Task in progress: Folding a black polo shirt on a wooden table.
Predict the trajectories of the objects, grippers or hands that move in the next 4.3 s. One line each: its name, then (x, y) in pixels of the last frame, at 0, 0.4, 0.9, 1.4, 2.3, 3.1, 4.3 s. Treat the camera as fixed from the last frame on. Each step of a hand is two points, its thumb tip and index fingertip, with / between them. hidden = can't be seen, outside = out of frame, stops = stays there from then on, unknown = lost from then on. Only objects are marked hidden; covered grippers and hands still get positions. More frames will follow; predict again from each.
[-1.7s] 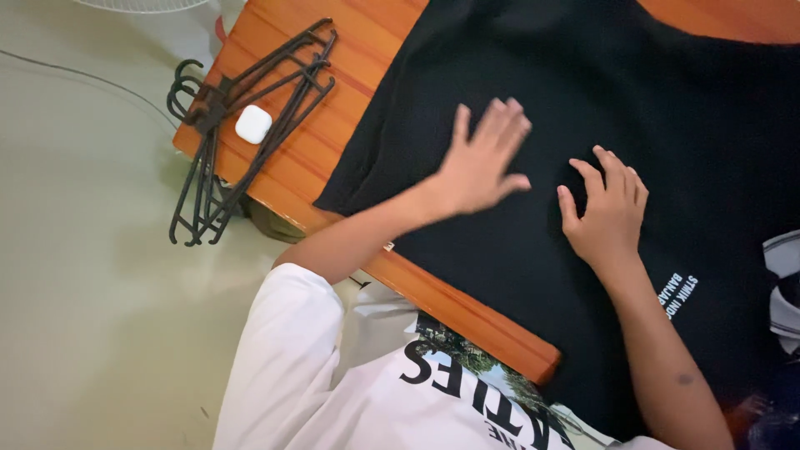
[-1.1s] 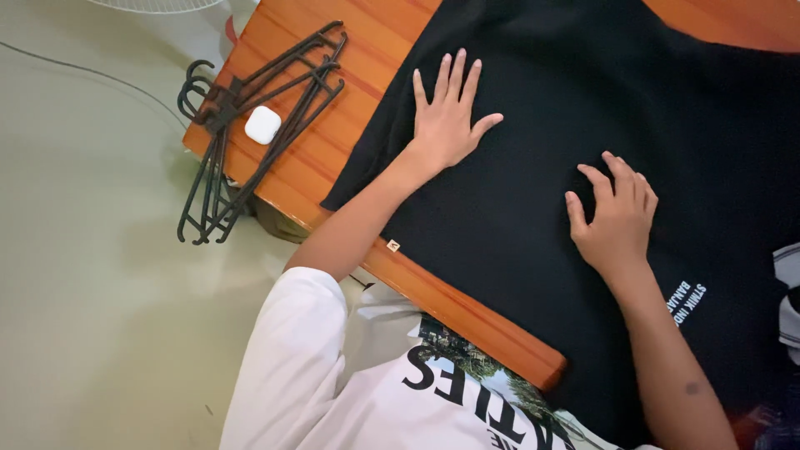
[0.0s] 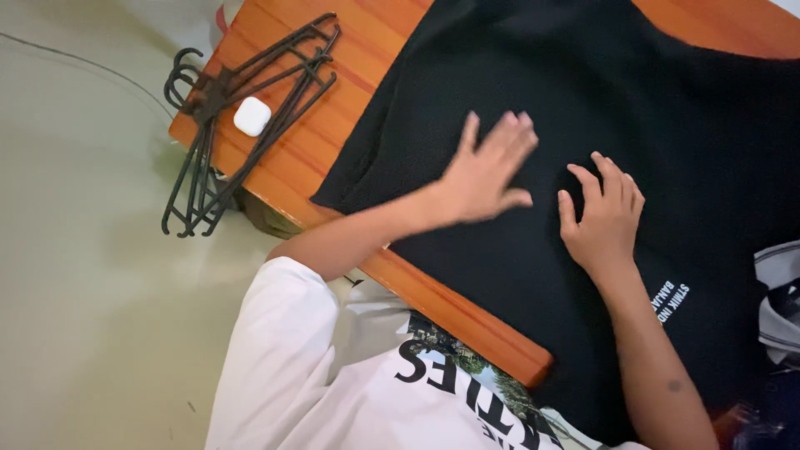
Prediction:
left hand: (533, 203)/(532, 135) (531, 194)/(543, 138) (534, 211)/(541, 146) (493, 114)/(482, 61) (499, 129)/(488, 74) (527, 186)/(529, 125) (497, 122)/(466, 66)

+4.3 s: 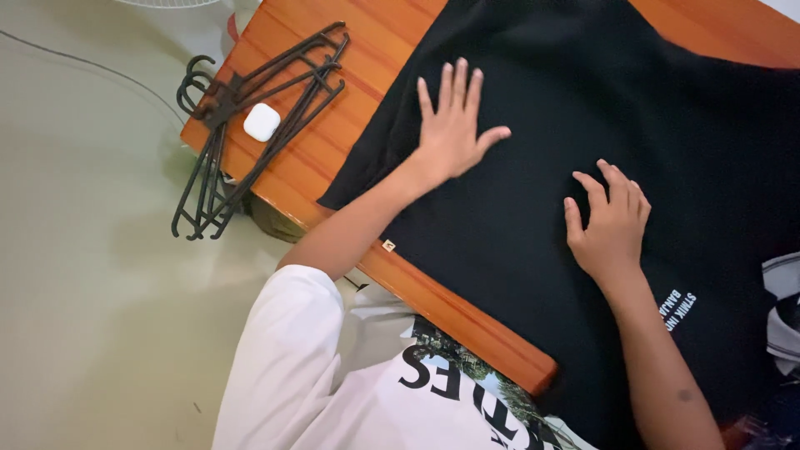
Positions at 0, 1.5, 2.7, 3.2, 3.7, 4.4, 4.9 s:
left hand: (504, 127)/(474, 72) (546, 260)/(569, 209) (523, 175)/(523, 118) (543, 260)/(567, 205) (505, 142)/(501, 92) (520, 167)/(531, 122) (539, 240)/(559, 190)
right hand: (572, 201)/(583, 172) (620, 201)/(608, 191) (620, 204)/(601, 199) (619, 208)/(601, 199) (619, 203)/(601, 199) (632, 213)/(611, 204) (640, 208)/(619, 211)

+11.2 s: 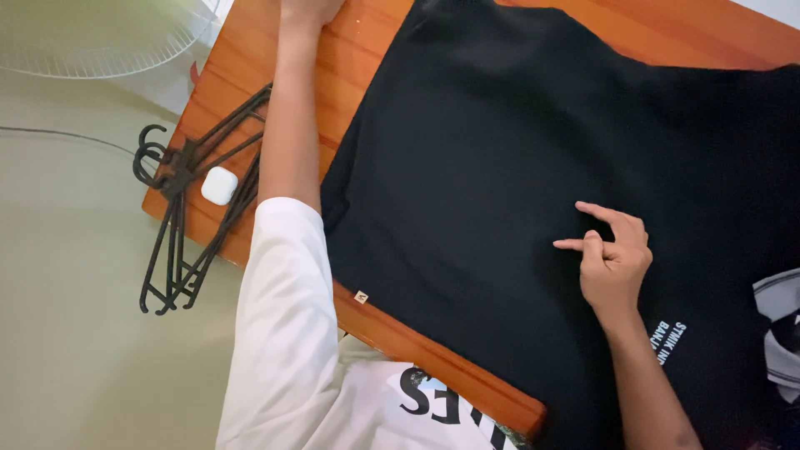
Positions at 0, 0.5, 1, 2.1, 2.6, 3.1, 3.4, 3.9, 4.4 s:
black polo shirt: (562, 225) (562, 225) (562, 225) (566, 228) (569, 239) (570, 249) (574, 248) (566, 246) (571, 252)
right hand: (592, 233)/(559, 247) (591, 232)/(560, 246) (591, 225)/(559, 240) (608, 216)/(594, 208) (501, 281)/(521, 241) (619, 315)/(682, 302) (449, 309)/(486, 264) (613, 310)/(680, 303) (568, 318)/(610, 287)

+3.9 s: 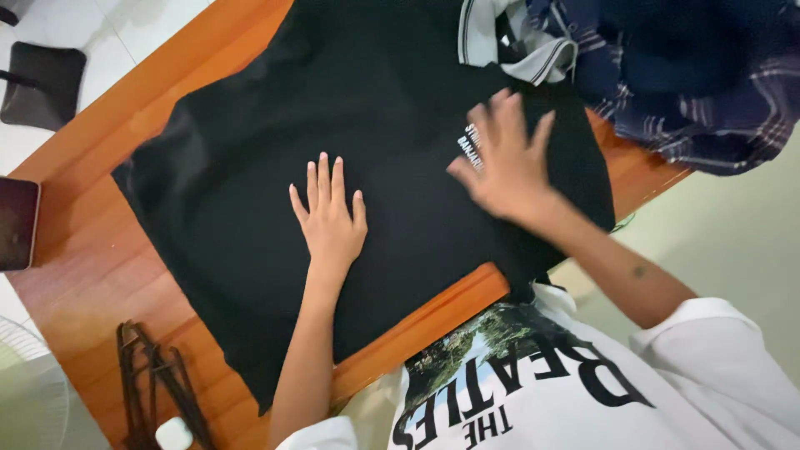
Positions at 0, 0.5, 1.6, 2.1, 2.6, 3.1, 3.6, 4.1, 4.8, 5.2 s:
black polo shirt: (378, 179) (376, 182) (376, 180) (376, 180) (377, 181) (381, 179) (376, 181) (378, 181) (384, 178) (377, 163)
left hand: (358, 194)/(337, 160) (356, 196)/(337, 162) (355, 195)/(337, 162) (354, 194)/(336, 162) (353, 195)/(336, 163) (356, 195)/(335, 163) (349, 195)/(335, 164) (350, 194)/(335, 163) (355, 196)/(335, 164) (454, 235)/(433, 193)
right hand: (454, 167)/(475, 113) (441, 206)/(432, 159) (433, 183)/(450, 126) (430, 225)/(413, 184) (389, 285)/(375, 235) (491, 143)/(506, 97) (377, 305)/(362, 248) (442, 178)/(463, 127) (497, 149)/(509, 103) (373, 165)/(362, 151)

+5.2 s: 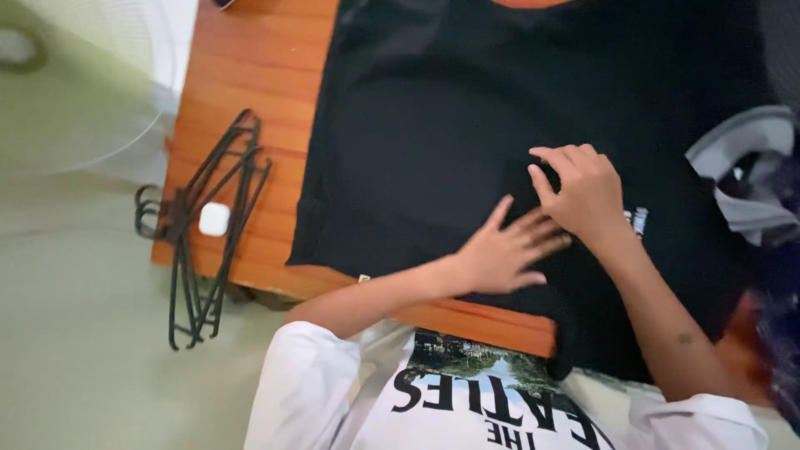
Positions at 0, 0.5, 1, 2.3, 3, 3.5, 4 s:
black polo shirt: (531, 169) (527, 167) (523, 157) (530, 169) (518, 162) stops
left hand: (544, 276)/(558, 231) (504, 202)/(490, 153) (430, 137)/(417, 98) (412, 4)/outside (509, 229)/(513, 178) (479, 202)/(460, 148) (432, 148)/(414, 107)

